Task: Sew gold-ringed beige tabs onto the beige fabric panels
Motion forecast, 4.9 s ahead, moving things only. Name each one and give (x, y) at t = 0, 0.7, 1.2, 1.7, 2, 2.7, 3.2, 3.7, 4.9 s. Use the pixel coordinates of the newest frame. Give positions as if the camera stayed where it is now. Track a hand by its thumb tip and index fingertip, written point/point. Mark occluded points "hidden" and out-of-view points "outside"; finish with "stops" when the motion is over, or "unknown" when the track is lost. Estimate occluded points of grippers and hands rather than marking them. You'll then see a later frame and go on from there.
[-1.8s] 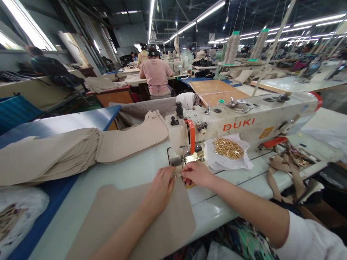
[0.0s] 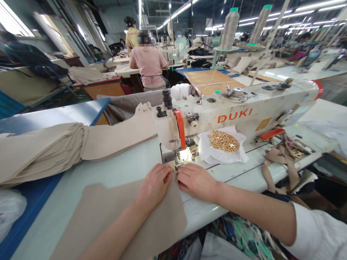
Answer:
beige fabric panel: (124, 218) (126, 215) (126, 213) (125, 213) (125, 213) (124, 217) (129, 210) (136, 195) (137, 191)
beige tab with gold ring: (174, 171) (174, 171) (173, 172) (174, 171) (174, 172) (173, 171) (176, 167) (179, 158) (178, 156)
left hand: (171, 173)/(174, 176) (171, 172)/(175, 176) (172, 171)/(175, 175) (172, 171)/(175, 175) (172, 171)/(175, 174) (172, 173)/(176, 174) (176, 169)/(180, 168) (178, 161)/(182, 160) (177, 158)/(181, 159)
right hand: (177, 183)/(179, 183) (176, 182)/(176, 183) (176, 184)/(177, 185) (176, 184)/(178, 185) (176, 184)/(178, 185) (176, 184)/(176, 181) (181, 177)/(181, 176) (183, 168)/(181, 167) (182, 166)/(180, 166)

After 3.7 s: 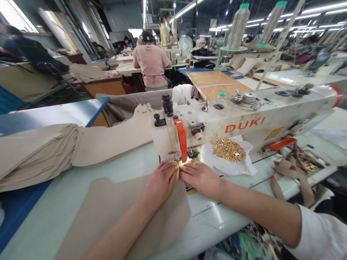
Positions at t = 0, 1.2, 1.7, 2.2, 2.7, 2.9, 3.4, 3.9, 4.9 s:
beige fabric panel: (129, 212) (131, 207) (130, 216) (129, 210) (133, 207) (133, 208) (132, 209) (131, 210) outside
left hand: (178, 171)/(182, 169) (177, 168)/(182, 168) (176, 173)/(181, 167) (175, 178)/(179, 169) (174, 175)/(178, 167) (176, 176)/(179, 168) (175, 173)/(178, 165) (176, 171)/(179, 164) outside
right hand: (183, 179)/(181, 177) (183, 176)/(180, 176) (182, 181)/(182, 180) (181, 182)/(181, 183) (181, 179)/(181, 181) (181, 179)/(180, 180) (181, 178)/(180, 179) (181, 178)/(181, 179) (174, 206)/(165, 198)

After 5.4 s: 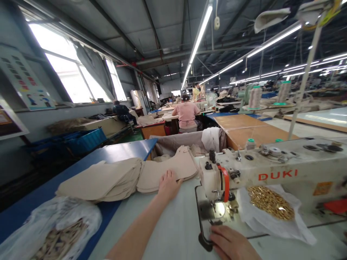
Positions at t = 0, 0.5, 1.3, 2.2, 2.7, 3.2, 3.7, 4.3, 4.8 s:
beige fabric panel: (98, 179) (100, 180) hidden outside outside (163, 256) stops
small beige fabric tab: hidden hidden hidden hidden (59, 240) (209, 238) (217, 236) (207, 222) (210, 221)
left hand: (180, 180)/(174, 172) (120, 181)/(117, 177) unknown
right hand: (216, 246)/(208, 241) (217, 250)/(209, 244) (215, 250)/(202, 234) outside outside (217, 251)/(206, 243) (219, 232)/(215, 234) unknown

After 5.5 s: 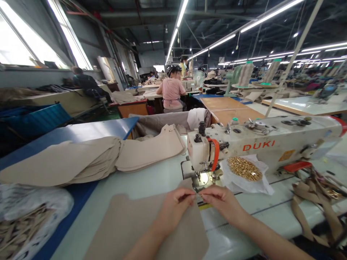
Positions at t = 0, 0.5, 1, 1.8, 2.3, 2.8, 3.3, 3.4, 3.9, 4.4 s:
beige fabric panel: (146, 227) (146, 227) (146, 227) (146, 227) (146, 227) (146, 227) (146, 227) (146, 227) (147, 226) (154, 231)
small beige fabric tab: (195, 194) (198, 195) (192, 195) (194, 204) (194, 203) (196, 197) (197, 197) (197, 197) (203, 203) (194, 192)
small gold ring: (199, 194) (200, 195) (196, 196) (195, 204) (195, 204) (197, 198) (197, 198) (197, 198) (199, 204) (191, 193)
left hand: (195, 197)/(197, 198) (197, 197)/(196, 198) (193, 190)/(191, 194) (194, 207)/(191, 208) (193, 206)/(191, 207) (197, 199)/(194, 199) (196, 202)/(196, 202) (197, 202)/(196, 202) (186, 196)/(188, 189) (191, 203)/(192, 189)
right hand: (202, 197)/(198, 197) (202, 192)/(198, 193) (195, 195)/(197, 195) (193, 215)/(197, 205) (198, 208)/(201, 208) (197, 201)/(201, 202) (198, 201)/(199, 198) (198, 201)/(199, 200) (204, 204)/(208, 206) (195, 195)/(197, 197)

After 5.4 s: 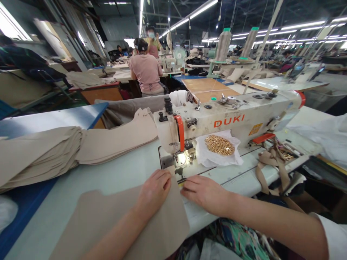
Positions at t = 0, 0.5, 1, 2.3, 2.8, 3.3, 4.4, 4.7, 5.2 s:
beige fabric panel: (124, 222) (124, 219) (125, 216) hidden hidden (133, 196) (125, 217) (125, 218) (123, 224)
right hand: (187, 197)/(184, 196) (176, 197)/(177, 197) (177, 198)/(176, 198) unknown

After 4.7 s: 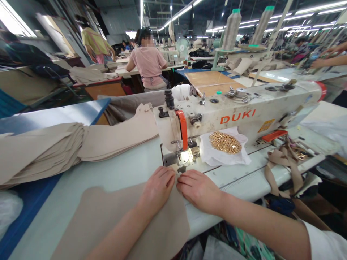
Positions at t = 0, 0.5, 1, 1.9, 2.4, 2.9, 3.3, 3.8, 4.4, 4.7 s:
beige fabric panel: (125, 220) (123, 225) (127, 213) (137, 191) (136, 197) (134, 200) (134, 198) (135, 195) (135, 196) (127, 209)
small beige fabric tab: (176, 176) (175, 175) (177, 168) (179, 158) (178, 158) (179, 160) (178, 161) (178, 158) (179, 158) (175, 166)
left hand: (174, 175)/(177, 180) (173, 178)/(178, 178) (176, 169)/(180, 170) (177, 159)/(181, 160) (177, 160)/(180, 160) (177, 166)/(181, 160) (176, 167)/(180, 161) (175, 165)/(179, 160) (177, 165)/(180, 159) (173, 174)/(177, 167)
right hand: (179, 191)/(179, 192) (179, 186)/(177, 184) (181, 179)/(181, 178) (182, 167)/(181, 167) (183, 168)/(181, 167) (183, 174)/(182, 172) (182, 172)/(182, 172) (183, 170)/(182, 168) (182, 171)/(181, 169) (181, 179)/(179, 178)

